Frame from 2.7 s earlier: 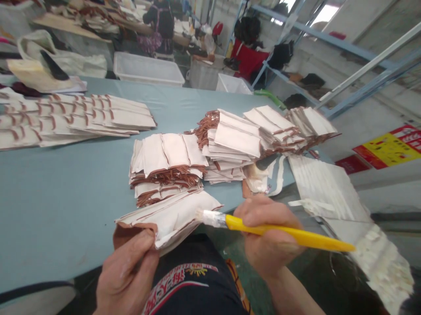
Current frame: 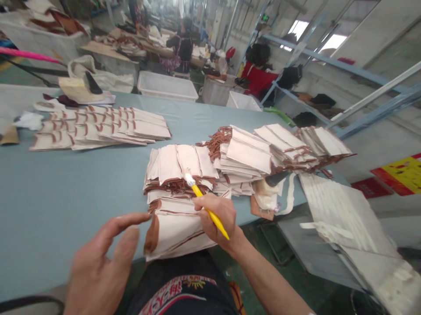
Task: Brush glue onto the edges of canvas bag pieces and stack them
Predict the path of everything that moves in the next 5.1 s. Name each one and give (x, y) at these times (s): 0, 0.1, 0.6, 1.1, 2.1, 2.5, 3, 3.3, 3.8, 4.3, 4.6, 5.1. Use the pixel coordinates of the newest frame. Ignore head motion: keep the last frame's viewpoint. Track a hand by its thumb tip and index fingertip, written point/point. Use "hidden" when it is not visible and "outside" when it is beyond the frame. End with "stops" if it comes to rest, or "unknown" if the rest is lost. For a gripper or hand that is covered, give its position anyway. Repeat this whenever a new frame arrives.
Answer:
yellow-handled glue brush: (205, 203) (203, 206) (208, 203) (182, 232) (200, 232) (202, 230) (198, 270) (196, 282) (212, 244) (220, 239) (205, 240) (189, 223)
bunch of cream canvas bag pieces with brown trim: (181, 229) (184, 235) (165, 225) (168, 241) (170, 254) (173, 243) (149, 222) (173, 233) (152, 224) (168, 227) (154, 215) (160, 212)
left hand: (143, 227)/(148, 226) (159, 228)/(160, 229) (165, 225)/(169, 222) (159, 229)/(165, 230) (147, 235)/(158, 238) (154, 242)/(158, 259) (155, 245)/(164, 243) (158, 247)/(169, 252) (153, 240)/(156, 261) (152, 237)/(159, 244) (152, 238)/(160, 227) unknown
right hand: (200, 212)/(189, 205) (198, 214)/(188, 207) (228, 197)/(209, 207) (190, 241)/(175, 255) (206, 245)/(185, 256) (208, 238)/(193, 244) (208, 279)/(187, 288) (207, 299)/(181, 305) (212, 263)/(205, 245) (224, 242)/(207, 257) (217, 239)/(205, 247) (194, 223)/(182, 234)

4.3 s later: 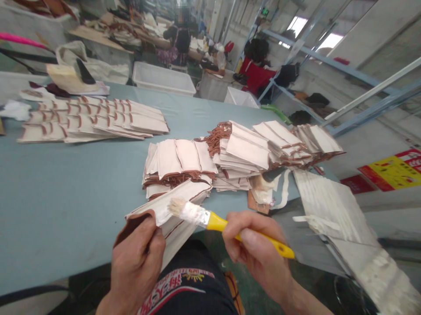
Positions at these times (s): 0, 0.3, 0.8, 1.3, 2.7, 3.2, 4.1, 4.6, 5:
yellow-handled glue brush: (225, 227) (208, 230) (192, 213) (187, 225) (199, 174) (197, 177) (203, 253) (209, 231) (214, 214)
bunch of cream canvas bag pieces with brown trim: (170, 219) (155, 208) (161, 205) (168, 201) (184, 221) (176, 216) (169, 219) (185, 212) (179, 218)
left hand: (154, 229)/(162, 235) (153, 231)/(161, 220) unknown
right hand: (228, 229)/(212, 244) (220, 228)/(209, 236) (198, 214)/(185, 224) (199, 222)/(185, 234) (197, 173)/(189, 175) (196, 179)/(187, 172) (189, 272)/(200, 277) (211, 231)/(204, 260) (227, 198)/(214, 218)

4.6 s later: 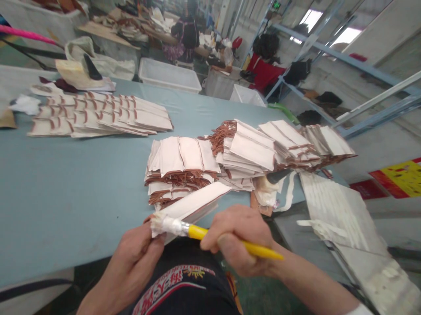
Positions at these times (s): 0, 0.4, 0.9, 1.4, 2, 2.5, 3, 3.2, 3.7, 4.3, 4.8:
yellow-handled glue brush: (209, 235) (215, 217) (206, 216) (199, 215) (214, 209) (187, 251) (214, 271) (228, 241) (194, 264) (204, 198) (169, 175)
bunch of cream canvas bag pieces with brown trim: (185, 212) (179, 218) (185, 236) (182, 234) (177, 220) (181, 214) (174, 204) (165, 205) (164, 204) (166, 222) (134, 207)
left hand: (162, 230)/(161, 253) (169, 223)/(170, 227) (166, 236)/(176, 227) (169, 232)/(176, 226) (158, 227)/(156, 236) (167, 227)/(170, 221) (159, 233)/(161, 254) (156, 232)/(166, 242) (153, 235)/(163, 243) (140, 229)/(152, 221) (51, 193)/(109, 193)
right hand: (211, 236)/(202, 266) (230, 201)/(216, 220) (216, 206)/(206, 223) (208, 201)/(197, 219) (218, 201)/(206, 211) (192, 255)/(181, 266) (222, 274)/(199, 281) (229, 236)/(212, 251) (194, 264)/(179, 281) (189, 218)/(182, 201) (150, 177)/(153, 180)

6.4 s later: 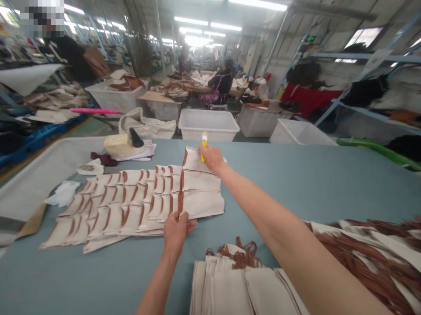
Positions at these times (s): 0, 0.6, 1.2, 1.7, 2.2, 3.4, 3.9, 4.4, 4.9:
yellow-handled glue brush: (204, 149) (207, 169) outside hidden hidden hidden hidden hidden hidden
left hand: (189, 209)/(188, 211) (185, 207)/(186, 211) outside unknown
right hand: (203, 151)/(201, 150) (203, 170)/(201, 169) outside/(155, 278) unknown

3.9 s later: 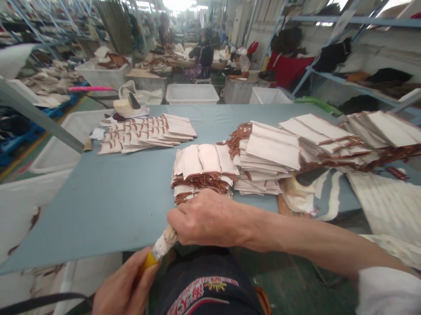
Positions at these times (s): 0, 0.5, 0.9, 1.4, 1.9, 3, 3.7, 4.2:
yellow-handled glue brush: (153, 257) (161, 275) (142, 270) (119, 273) hidden outside outside (117, 308)
left hand: (152, 266)/(154, 249) (163, 276)/(165, 263) (144, 278)/(150, 258) (120, 284)/(126, 264) unknown
right hand: (171, 225)/(175, 227) (204, 220)/(227, 230) (169, 250)/(175, 266) (145, 242)/(152, 246) (149, 248)/(172, 257) (170, 231)/(177, 241) (125, 306)/outside (156, 275)/(164, 280)

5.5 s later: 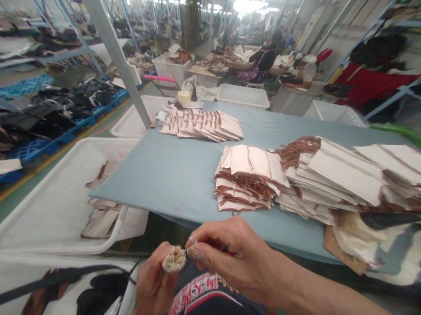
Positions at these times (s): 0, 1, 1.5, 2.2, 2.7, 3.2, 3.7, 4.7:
yellow-handled glue brush: (170, 266) (153, 278) (153, 282) (155, 281) (153, 274) (158, 267) (157, 267) (156, 270)
left hand: (172, 259)/(179, 259) (161, 272)/(165, 279) (158, 282)/(166, 272) (162, 279)/(168, 281) (161, 271)/(163, 288) (162, 264)/(169, 267) (162, 263)/(169, 267) (163, 268)/(168, 274)
right hand: (190, 251)/(189, 268) (232, 188)/(231, 196) (187, 246)/(193, 260) (167, 263)/(174, 277) (166, 251)/(171, 257) (179, 237)/(183, 244) (180, 237)/(186, 247) (174, 251)/(176, 260)

